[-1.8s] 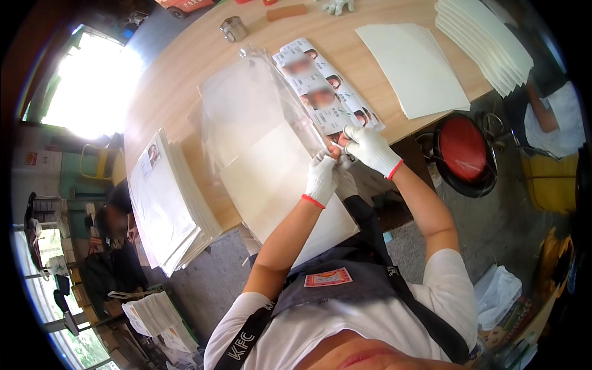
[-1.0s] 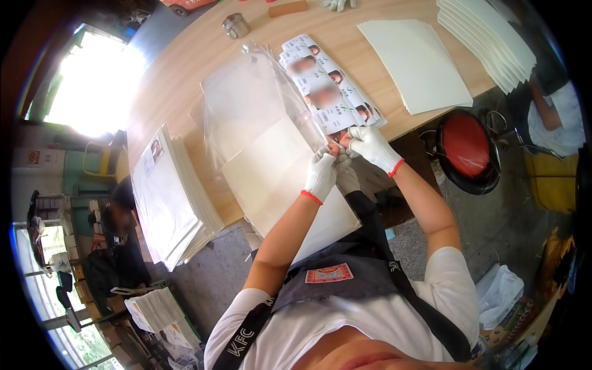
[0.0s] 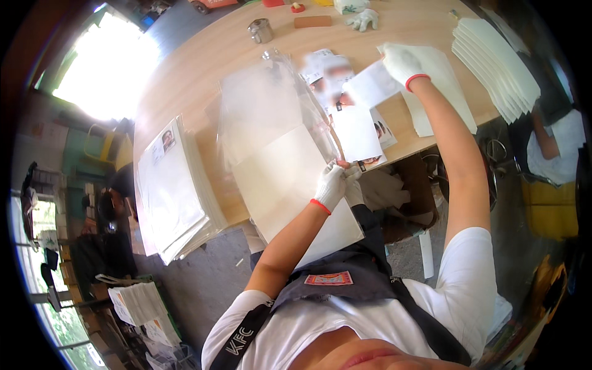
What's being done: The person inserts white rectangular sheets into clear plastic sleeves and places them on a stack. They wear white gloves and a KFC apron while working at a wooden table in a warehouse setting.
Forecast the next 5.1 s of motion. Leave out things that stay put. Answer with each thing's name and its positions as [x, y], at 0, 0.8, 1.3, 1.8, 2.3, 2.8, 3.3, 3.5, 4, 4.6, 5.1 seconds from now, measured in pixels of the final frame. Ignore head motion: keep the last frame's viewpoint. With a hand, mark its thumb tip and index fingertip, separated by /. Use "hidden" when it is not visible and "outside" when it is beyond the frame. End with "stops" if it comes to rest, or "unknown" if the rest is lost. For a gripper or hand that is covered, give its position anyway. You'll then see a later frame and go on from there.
white sheet in clear sleeve: [294, 192] [294, 192] [294, 192] [294, 192] [294, 192] [293, 195] [164, 198] [174, 188] [171, 194] stops
white rectangular sheet: [442, 88] [442, 88] [442, 88] [442, 88] [442, 88] [442, 88] [442, 88] [442, 88] [442, 88] [437, 72] [343, 194]
portrait label sticker: [370, 85] [295, 150] [299, 149] [303, 153] [295, 151] [301, 141] [160, 140] [170, 140] [161, 153] stops
left hand: [343, 167]/[343, 163] [303, 196]/[302, 190] [294, 167]/[288, 156] [291, 170]/[284, 153] [283, 181]/[263, 166] [271, 248]/[264, 238] [153, 233]/[145, 225] [171, 228]/[163, 219] [161, 231]/[146, 225] [267, 176]/[264, 165] [250, 176]/[254, 164]
right hand: [385, 56]/[387, 55] [316, 153]/[310, 147] [320, 155]/[317, 151] [312, 156]/[309, 144] [296, 144]/[295, 131] [358, 220]/[355, 218] [212, 195]/[222, 195] [229, 180]/[234, 184] [431, 128]/[424, 130] [456, 102]/[454, 101] [422, 192]/[405, 185]

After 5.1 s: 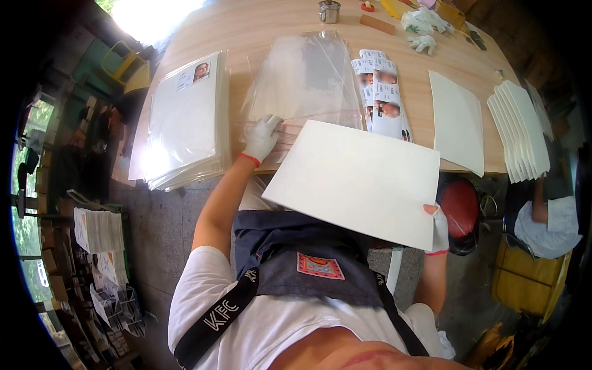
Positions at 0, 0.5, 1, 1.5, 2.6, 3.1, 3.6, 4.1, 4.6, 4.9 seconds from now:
white rectangular sheet: [356, 180] [361, 161] [347, 157] [313, 134] [301, 121] [298, 120] [293, 134] [302, 169] stops
clear plastic sleeve: [301, 88] [297, 88] [297, 80] [307, 114] [301, 121] [298, 120] [293, 134] [302, 169] stops
left hand: [270, 132]/[279, 123] [274, 131]/[285, 120] [323, 129]/[319, 119] [327, 184]/[328, 179] [265, 198]/[263, 194] [268, 189]/[266, 188] [254, 180]/[255, 180] [246, 209]/[247, 208] [342, 155]/[346, 147] [361, 136]/[362, 127]
right hand: [428, 205]/[414, 194] [398, 207]/[393, 197] [379, 215]/[378, 204] [335, 181]/[330, 178] [443, 195]/[437, 194] [342, 180]/[343, 167] [349, 163]/[358, 170] [387, 177]/[392, 179] [388, 151]/[388, 140] [388, 155]/[388, 145]

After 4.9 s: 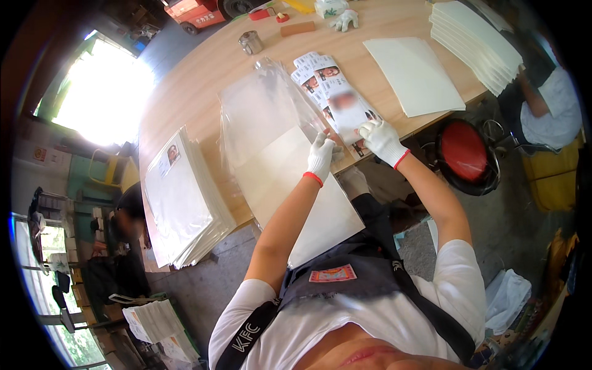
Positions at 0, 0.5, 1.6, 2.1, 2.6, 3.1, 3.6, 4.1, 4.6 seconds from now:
white rectangular sheet: [296, 194] [296, 194] [296, 194] [296, 194] [296, 194] [296, 194] [299, 197] [195, 207] [177, 205]
clear plastic sleeve: [296, 194] [296, 194] [296, 194] [296, 194] [296, 194] [296, 194] [299, 197] [195, 207] [177, 205]
portrait label sticker: [341, 96] [341, 113] [347, 54] [286, 157] [291, 155] [289, 154] [284, 157] [179, 156] [165, 167]
label backing strip: [346, 105] [337, 108] [331, 108] stops
left hand: [330, 140]/[329, 131] [340, 138]/[339, 136] [331, 140]/[327, 129] [296, 196]/[299, 192] [288, 170]/[273, 155] [292, 184]/[277, 166] [292, 252]/[281, 251] [172, 251]/[167, 243] [176, 246]/[168, 239]
right hand: [364, 142]/[359, 133] [349, 136]/[350, 125] [344, 55]/[346, 58] [313, 152]/[303, 145] [316, 145]/[311, 141] [282, 160]/[271, 144] [360, 195]/[371, 196] [260, 199]/[266, 204] [294, 150]/[299, 158]

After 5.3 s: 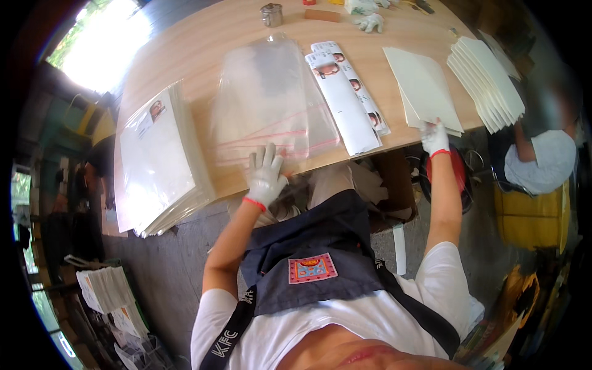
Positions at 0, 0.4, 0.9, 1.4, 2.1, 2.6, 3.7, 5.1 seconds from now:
white rectangular sheet: [424, 88] [433, 78] [342, 175] [336, 151] [305, 161] [271, 127] [271, 127] [282, 164]
clear plastic sleeve: [263, 100] [265, 95] [263, 98] [250, 96] [254, 102] [272, 127] [266, 132] [282, 164]
left hand: [285, 174]/[281, 153] [261, 150]/[260, 136] [245, 154]/[246, 145] [248, 153]/[252, 134] [317, 160]/[314, 153] [305, 190]/[310, 189] [262, 207]/[261, 194] [250, 199]/[247, 194]
right hand: [436, 117]/[429, 118] [450, 113]/[447, 110] [411, 180]/[396, 174] [388, 185]/[377, 177] [355, 205]/[350, 200] [300, 180]/[293, 181] [398, 214]/[403, 212] [359, 143]/[370, 127]

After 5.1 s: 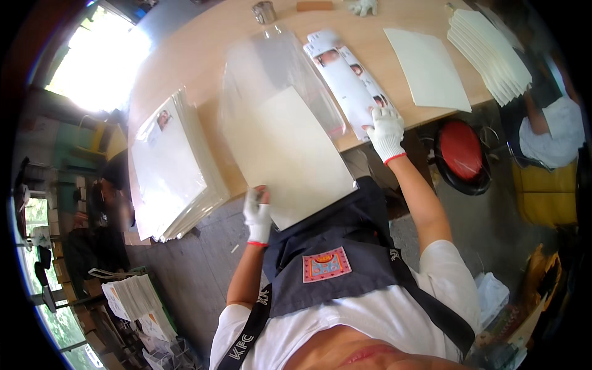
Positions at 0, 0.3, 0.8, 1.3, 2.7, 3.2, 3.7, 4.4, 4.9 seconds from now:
portrait label sticker: [325, 53] [325, 53] [324, 54] [327, 62] [393, 160] [450, 75] [283, 112] [287, 117] hidden
label backing strip: [348, 91] [345, 89] [348, 91] [359, 105] [412, 195] [392, 193] hidden hidden hidden
left hand: [264, 196]/[261, 191] [326, 155]/[326, 149] [332, 144]/[333, 141] [339, 129]/[344, 126] [398, 169]/[397, 168] [379, 174]/[380, 163] [276, 155]/[268, 146] [280, 128]/[272, 114] [286, 125]/[275, 110]
right hand: [366, 127]/[375, 110] [361, 123]/[375, 109] [361, 123]/[369, 108] [385, 135]/[388, 121] [410, 155]/[410, 154] [458, 93]/[457, 91] [307, 109]/[297, 103] [313, 117]/[304, 112] [282, 106]/[281, 92]

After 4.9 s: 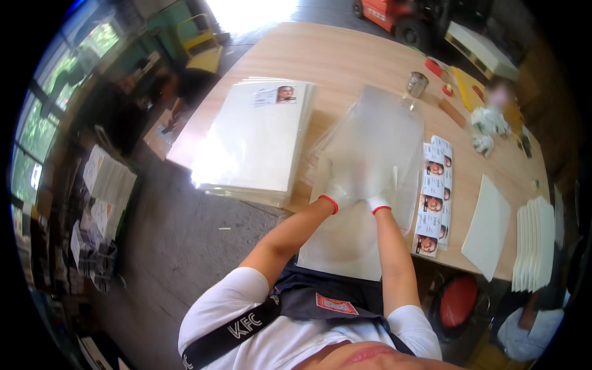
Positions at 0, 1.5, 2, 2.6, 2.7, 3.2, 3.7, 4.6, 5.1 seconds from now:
white rectangular sheet: [350, 217] [239, 152] [248, 140] stops
white rectangular sheet: [487, 227] [487, 227] [487, 227] [487, 227] [487, 227] [487, 227] [492, 221] [405, 255] [408, 242]
clear plastic sleeve: [350, 217] [239, 152] [248, 140] stops
clear plastic sleeve: hidden [364, 155] [364, 155] [364, 155] [364, 155] [364, 155] [364, 155] [376, 139] [364, 147]
left hand: [361, 191]/[361, 171] [213, 171]/[209, 158] [206, 170]/[192, 158] [304, 228]/[314, 215] [309, 232]/[318, 218] [320, 246]/[321, 243] [338, 213]/[347, 198] [350, 158]/[354, 153] [349, 170]/[353, 168]
right hand: [364, 169]/[372, 158] [309, 302]/[302, 280] outside [404, 366]/[414, 355] [453, 309]/[457, 298] [463, 244]/[459, 242] [485, 243]/[484, 242] [432, 298]/[426, 281] [422, 290]/[420, 276]

